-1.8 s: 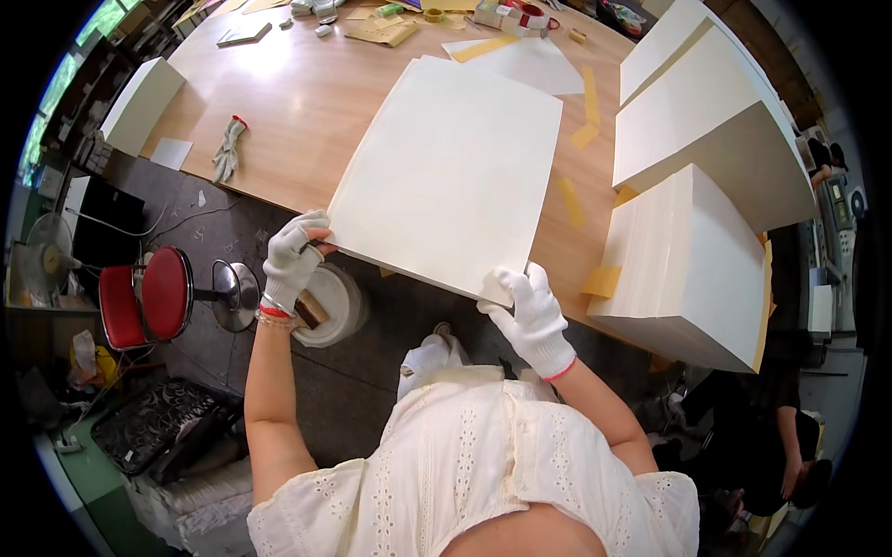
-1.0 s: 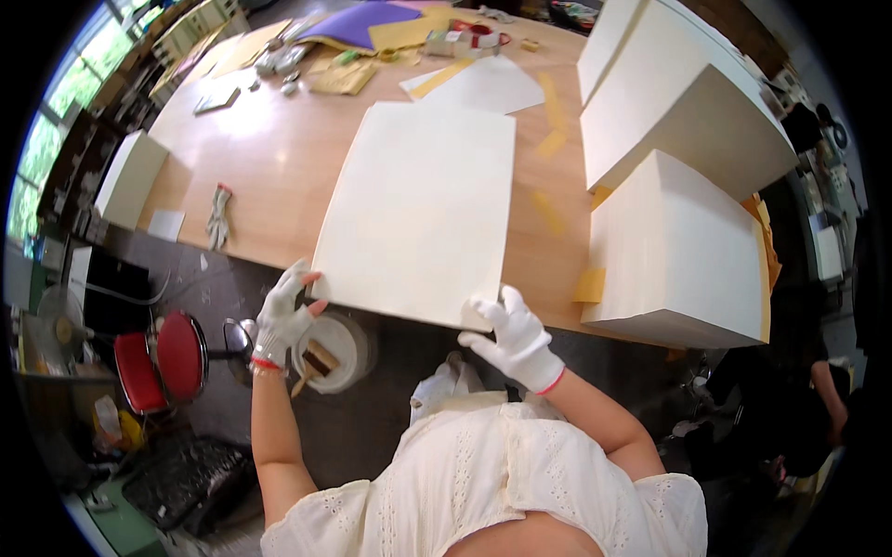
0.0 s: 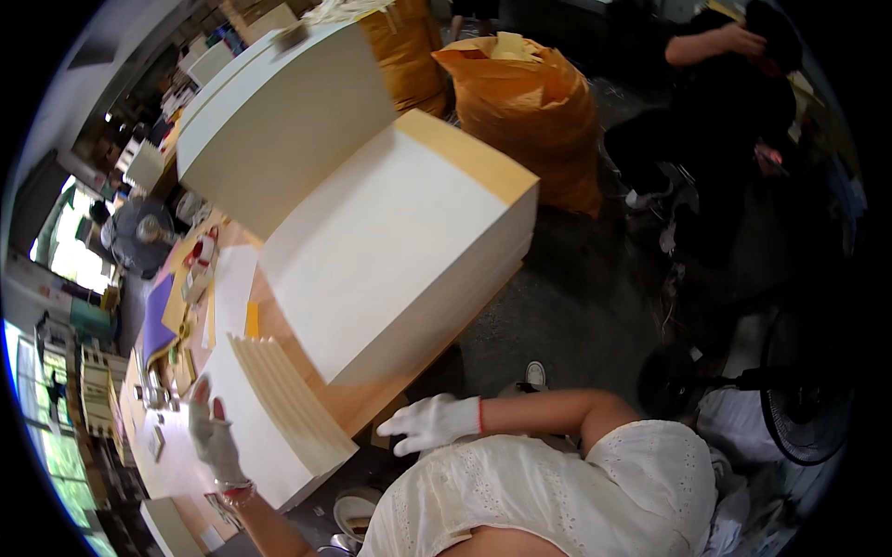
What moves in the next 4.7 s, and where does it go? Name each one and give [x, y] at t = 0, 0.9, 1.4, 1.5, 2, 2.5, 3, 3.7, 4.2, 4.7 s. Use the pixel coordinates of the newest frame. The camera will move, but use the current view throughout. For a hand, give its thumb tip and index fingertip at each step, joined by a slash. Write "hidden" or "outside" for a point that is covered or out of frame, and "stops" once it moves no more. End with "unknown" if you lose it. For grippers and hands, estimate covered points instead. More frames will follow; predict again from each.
batch of white paper sheets: [390, 244] [379, 202] [372, 205] [369, 203] [350, 237] [158, 282] [114, 334] [255, 418] [254, 432] [255, 431]
yellow paper strip: [468, 153] [468, 153] [460, 146] [460, 142] hidden hidden hidden [191, 382] [189, 405] [189, 406]
left hand: [215, 412]/[197, 381] [448, 253]/[453, 220] [441, 243]/[443, 215] [439, 236]/[442, 207] [352, 202]/[333, 193] [105, 347]/[95, 329] [95, 383]/[84, 384] [228, 483]/[215, 476] [275, 517]/[260, 505] [274, 520]/[263, 509]
right hand: [402, 454]/[383, 430] [507, 328]/[501, 302] [524, 305]/[506, 269] [514, 257]/[490, 233] [467, 250]/[433, 219] [366, 387]/[331, 366] [267, 414]/[230, 354] [279, 437]/[277, 416] [323, 475]/[289, 459] [322, 476]/[290, 460]

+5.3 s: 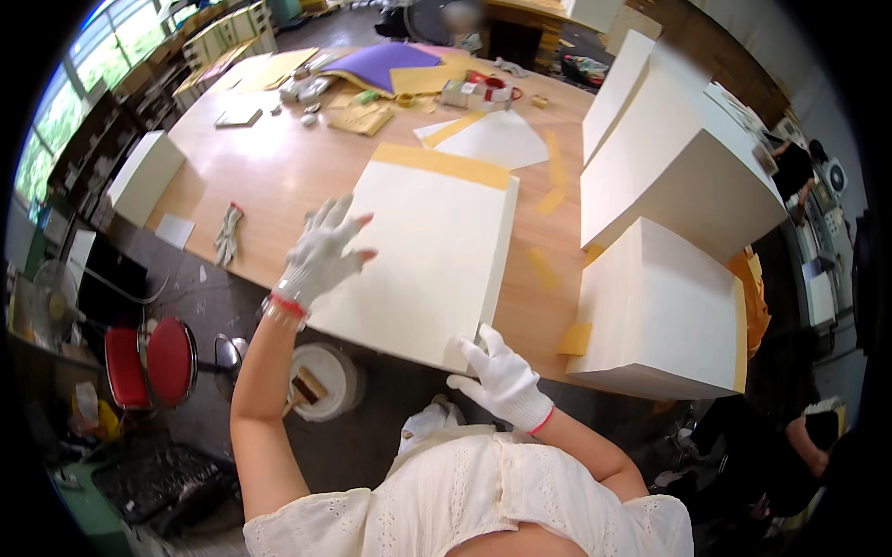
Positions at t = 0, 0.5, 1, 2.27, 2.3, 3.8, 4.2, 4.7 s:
batch of white paper sheets: [418, 251] [521, 267] stops
batch of white paper sheets: [690, 304] [690, 304] [690, 304] [703, 295] [703, 295] [710, 201] [620, 142] [579, 56]
yellow paper strip: [443, 164] [462, 155] hidden hidden hidden hidden hidden hidden
left hand: [367, 254]/[362, 218] [434, 151]/[417, 137] [570, 180]/[594, 177] [703, 360]/[718, 349] [704, 360]/[719, 348] [762, 251]/[775, 223] [666, 131]/[657, 90] [674, 90]/[636, 30]
right hand: [455, 381]/[461, 341] [445, 383]/[450, 346] [538, 414]/[541, 388] [654, 439]/[654, 420] [655, 439]/[656, 420] [668, 376]/[685, 349] [607, 378]/[621, 353] [567, 332]/[624, 271]

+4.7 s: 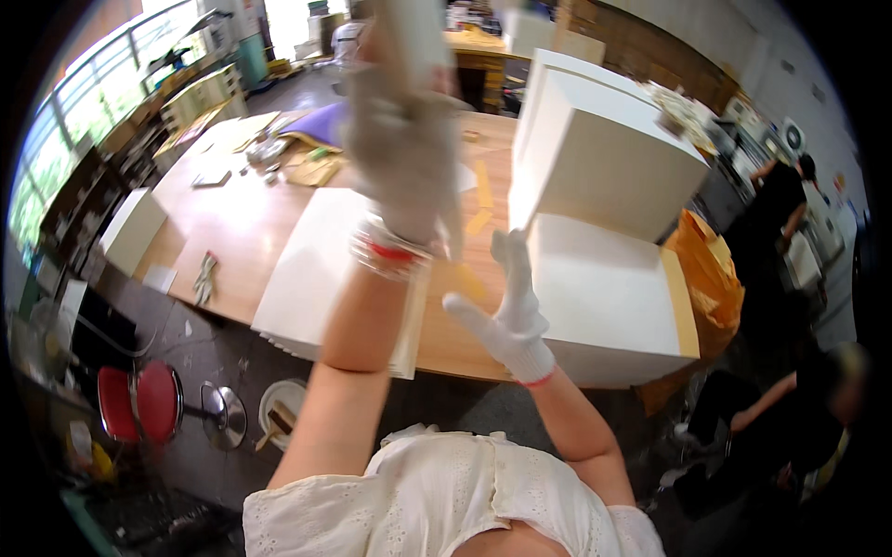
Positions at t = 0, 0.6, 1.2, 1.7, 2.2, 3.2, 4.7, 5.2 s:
batch of white paper sheets: [422, 84] [374, 263] [351, 270] [353, 268] [352, 259] [394, 250] stops
batch of white paper sheets: [610, 285] [610, 285] [610, 285] [610, 285] [610, 285] [610, 285] [671, 306] [673, 312]
yellow paper strip: hidden [382, 193] [354, 197] [363, 194] [375, 184] [396, 166] hidden hidden
left hand: [427, 78]/[384, 57] [322, 256]/[312, 234] [274, 335]/[275, 314] [273, 336]/[272, 318] [316, 247]/[307, 204] [382, 150]/[387, 143] [670, 350]/[686, 338] [671, 349]/[688, 344]
right hand: [456, 303]/[500, 243] [404, 301]/[418, 278] [395, 368]/[396, 322] [387, 370]/[392, 324] [380, 383]/[390, 337] [478, 426]/[502, 405] [591, 466]/[599, 453] [590, 465]/[600, 452]

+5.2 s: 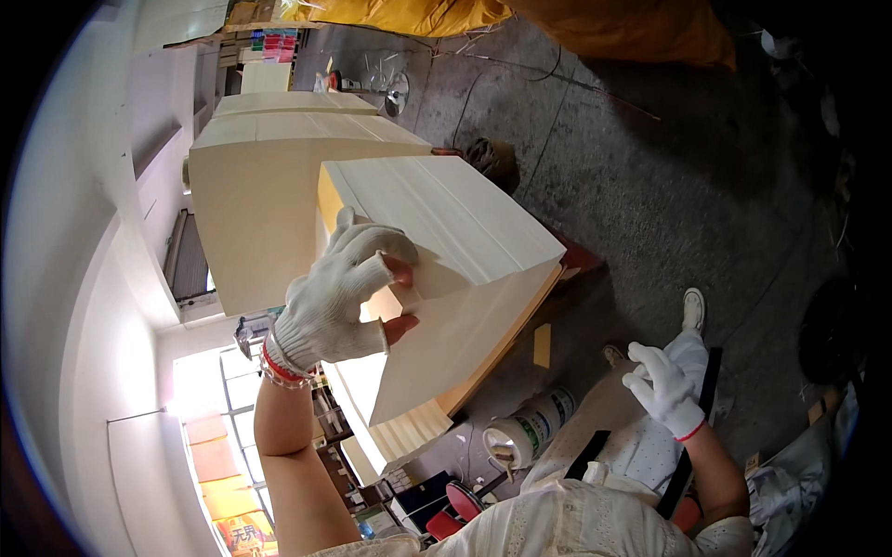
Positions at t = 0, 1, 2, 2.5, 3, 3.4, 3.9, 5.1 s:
batch of white paper sheets: [355, 285] [346, 283] [353, 278] [349, 279] [341, 286] [336, 310] [328, 337] [253, 390]
yellow paper strip: [330, 203] [334, 212] [332, 204] [331, 203] [329, 209] [354, 264] [319, 243] hidden
left hand: [404, 320]/[397, 289] [428, 326]/[410, 281] [417, 321]/[408, 283] [416, 323]/[387, 292] [374, 323]/[357, 270] [376, 312]/[318, 238] [346, 348]/[312, 317] [250, 406]/[240, 403]
right hand: [632, 379]/[636, 348] [448, 279]/[416, 266] [468, 284]/[439, 281] [477, 285]/[438, 280] [476, 292]/[437, 279] [410, 392]/[420, 389] [371, 371]/[372, 367] [398, 412]/[384, 414]

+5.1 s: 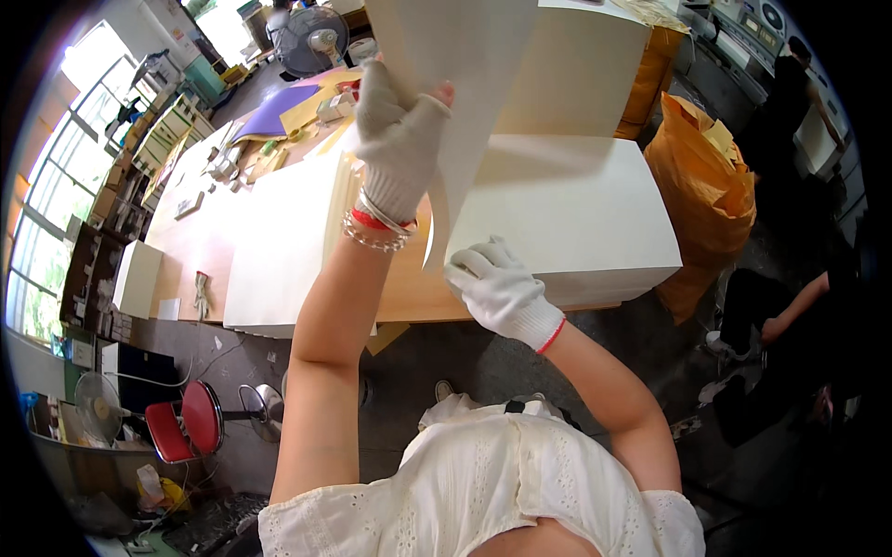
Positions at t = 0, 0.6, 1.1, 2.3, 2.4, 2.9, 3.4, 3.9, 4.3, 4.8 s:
batch of white paper sheets: [453, 91] [360, 99] [311, 70] [301, 238] [299, 248] [305, 247] [299, 254] [290, 261] [283, 258] [274, 257]
yellow paper strip: hidden hidden hidden [294, 151] [295, 170] [304, 170] [292, 173] [259, 196] [250, 197] [245, 195]
left hand: [439, 92]/[423, 68] [292, 68]/[288, 55] [247, 51]/[248, 44] [245, 177]/[235, 158] [230, 220]/[222, 209] [255, 203]/[259, 204] [227, 241]/[234, 232] [245, 328]/[240, 308] [241, 321]/[236, 302] [239, 330]/[232, 307]
right hand: [470, 285]/[456, 275] [472, 298]/[456, 277] [465, 306]/[456, 275] [322, 276]/[333, 258] [320, 285]/[336, 267] [319, 276]/[360, 253] [340, 275]/[357, 250] [337, 264]/[340, 249] [318, 256]/[325, 235] [324, 320]/[317, 274]

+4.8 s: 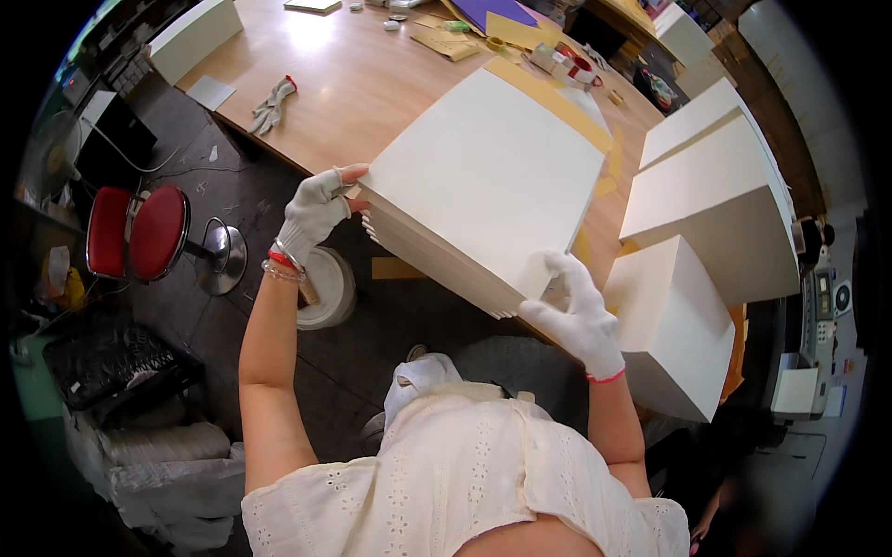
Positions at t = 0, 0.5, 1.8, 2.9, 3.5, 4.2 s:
batch of white paper sheets: [491, 174] [500, 175] [527, 177] [572, 184] stops
yellow paper strip: [552, 100] [555, 104] [563, 109] [550, 122] hidden hidden
left hand: [350, 205]/[367, 170] [345, 199]/[364, 177] [324, 197]/[331, 172] [531, 102]/[533, 89] [580, 66]/[587, 66] [687, 389]/[706, 387]
right hand: [530, 306]/[552, 253] [520, 309]/[544, 260] [498, 322]/[543, 275] [540, 367]/[563, 344] [558, 408]/[571, 386] [595, 447]/[603, 428]

